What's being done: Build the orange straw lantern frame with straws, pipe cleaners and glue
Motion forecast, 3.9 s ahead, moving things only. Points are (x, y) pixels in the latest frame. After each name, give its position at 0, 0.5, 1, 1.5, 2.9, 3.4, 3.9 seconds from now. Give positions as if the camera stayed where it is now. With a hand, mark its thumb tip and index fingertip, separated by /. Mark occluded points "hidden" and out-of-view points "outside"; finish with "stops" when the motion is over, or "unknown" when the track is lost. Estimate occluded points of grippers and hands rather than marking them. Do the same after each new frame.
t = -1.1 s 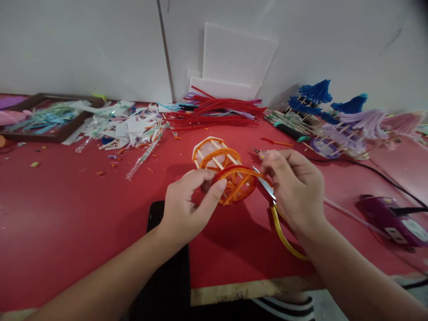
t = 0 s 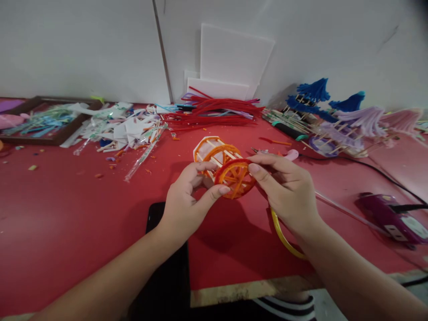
orange straw lantern frame with pipe cleaners: (225, 168) (224, 168) (221, 168) (220, 165) (220, 159) (220, 159) (222, 163)
pink hot glue gun: (278, 157) (278, 157) (278, 157) (278, 157) (280, 153) (338, 125) (288, 190)
left hand: (225, 185)/(216, 170) (215, 178)/(218, 169) (224, 187)/(228, 180) (222, 189)/(233, 177) (215, 179)/(217, 166) (212, 175)/(209, 160) (213, 176)/(212, 168)
right hand: (250, 165)/(244, 161) (249, 173)/(241, 171) (242, 179)/(237, 175) (244, 174)/(244, 171) (291, 154)/(282, 144) (303, 164)/(300, 156) (266, 194)/(267, 190)

